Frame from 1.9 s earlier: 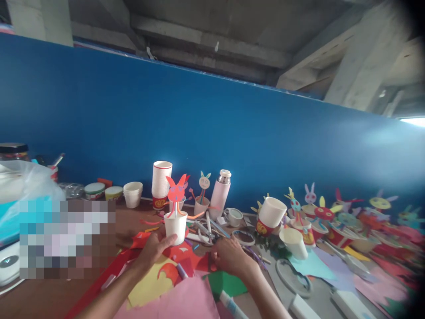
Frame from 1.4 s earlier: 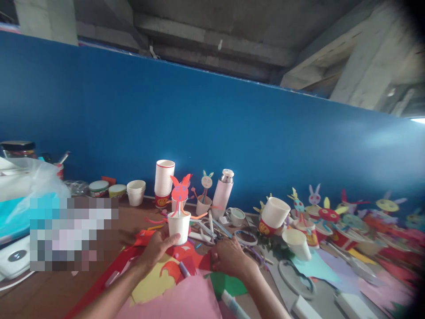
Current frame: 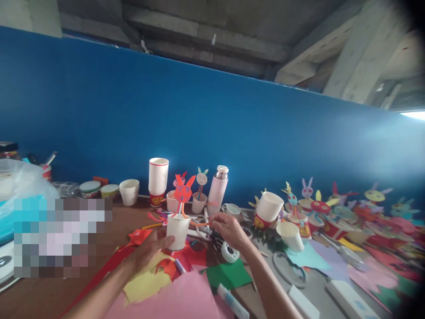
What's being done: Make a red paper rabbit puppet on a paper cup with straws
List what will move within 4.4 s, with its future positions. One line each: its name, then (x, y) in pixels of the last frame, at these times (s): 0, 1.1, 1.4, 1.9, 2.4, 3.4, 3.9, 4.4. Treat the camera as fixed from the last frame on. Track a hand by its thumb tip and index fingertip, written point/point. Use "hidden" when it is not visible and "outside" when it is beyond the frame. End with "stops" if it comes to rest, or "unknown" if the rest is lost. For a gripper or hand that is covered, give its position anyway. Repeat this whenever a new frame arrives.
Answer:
white paper cup with red rabbit puppet and straw arms: (178, 222) (178, 221) (178, 221) (178, 221) (177, 222) (170, 225) (168, 225) (166, 225)
left hand: (175, 237)/(183, 229) (179, 236)/(185, 222) (179, 238)/(184, 224) (178, 236)/(183, 225) (175, 233)/(179, 223) (188, 238)/(196, 228) (190, 236)/(197, 231) (190, 233)/(194, 233)
right hand: (213, 221)/(210, 224) (211, 225)/(206, 226) (213, 225)/(208, 228) (211, 225)/(206, 227) (207, 228)/(202, 230) (200, 231)/(195, 233) (196, 235)/(193, 234) (198, 229)/(193, 232)

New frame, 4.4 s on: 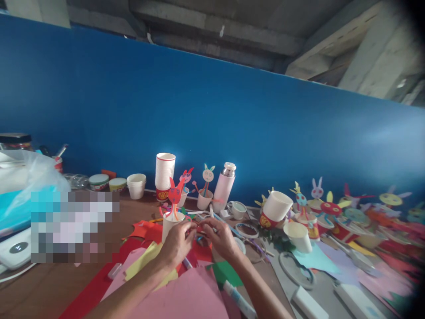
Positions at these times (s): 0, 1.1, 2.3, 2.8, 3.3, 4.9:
white paper cup with red rabbit puppet and straw arms: (173, 220) (174, 220) (175, 222) (179, 222) (190, 216) (166, 238)
left hand: (196, 229)/(200, 229) (195, 230)/(201, 229) (197, 226)/(202, 224) (203, 228)/(209, 226) (203, 229)/(206, 211) (202, 235)/(210, 236)
right hand: (205, 225)/(199, 228) (203, 228)/(201, 231) (192, 241)/(191, 240) (189, 248)/(186, 246) (191, 237)/(187, 231) (186, 248)/(184, 246)

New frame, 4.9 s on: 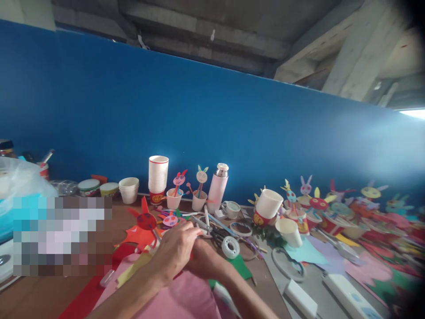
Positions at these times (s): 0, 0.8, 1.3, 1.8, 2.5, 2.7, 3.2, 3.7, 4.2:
white paper cup with red rabbit puppet and straw arms: (159, 241) (163, 237) (162, 238) (163, 235) (166, 237) stops
small red paper circle: hidden (224, 264) (224, 261) (210, 235) (208, 239) (208, 240) hidden hidden hidden
left hand: (196, 236)/(204, 236) (197, 232)/(206, 235) (197, 233)/(206, 234) (198, 234)/(207, 237) (201, 242)/(209, 245) (201, 242)/(209, 244) (203, 243)/(209, 246) (203, 243)/(209, 247) (204, 245)/(210, 251)
right hand: (181, 250)/(178, 248) (229, 263)/(223, 262) (228, 259)/(224, 260) (212, 235)/(215, 240) (213, 241)/(214, 244) (214, 242)/(214, 244) (210, 243)/(212, 247) (211, 238)/(214, 252) (211, 244)/(214, 255)

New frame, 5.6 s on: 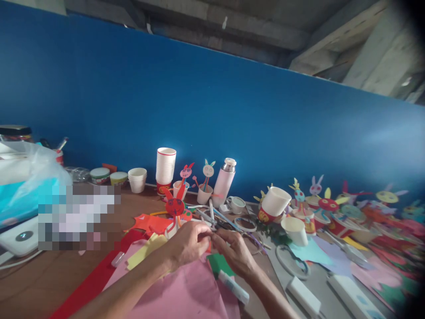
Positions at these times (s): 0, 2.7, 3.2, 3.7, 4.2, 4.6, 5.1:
white paper cup with red rabbit puppet and straw arms: (177, 229) (194, 215) (213, 203) (210, 206) stops
small red paper circle: hidden (227, 220) (244, 209) (239, 210) stops
left hand: (208, 238)/(214, 245) (203, 224)/(212, 217) (170, 190)/(171, 187) (179, 201)/(181, 197) stops

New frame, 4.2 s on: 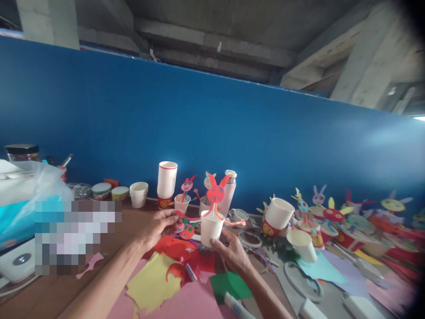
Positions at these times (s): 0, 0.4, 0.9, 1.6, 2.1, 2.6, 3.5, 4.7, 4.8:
left hand: (181, 218)/(183, 215) (180, 216)/(182, 213) (182, 215)/(182, 212) (181, 223)/(184, 220) (180, 225)/(184, 226) (180, 227)/(179, 232) (172, 227)/(181, 226) (172, 225)/(177, 228) (172, 224)/(177, 228)

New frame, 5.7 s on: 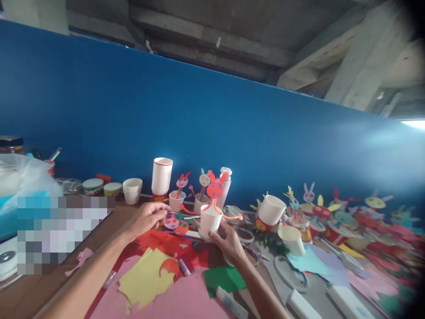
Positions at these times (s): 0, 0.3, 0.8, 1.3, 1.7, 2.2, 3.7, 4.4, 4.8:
white paper cup with red rabbit puppet and straw arms: (211, 216) (212, 215) (206, 218) (204, 219) (200, 222) (197, 226) (194, 232) stops
small red paper circle: (240, 217) (240, 217) (232, 219) (231, 221) (228, 221) (225, 221) (221, 221) (225, 221) (227, 216)
left hand: (170, 212)/(172, 213) (196, 240)/(197, 248) (198, 250)/(201, 258) (190, 240)/(195, 238) (186, 231)/(189, 225) (184, 225)/(187, 229) stops
right hand: (211, 232)/(210, 218) (212, 230)/(212, 219) (207, 235)/(205, 224) (204, 237)/(203, 226) (202, 239)/(201, 227) (199, 244)/(199, 231) (198, 251)/(196, 236) (211, 229)/(202, 234) (213, 228)/(208, 224)

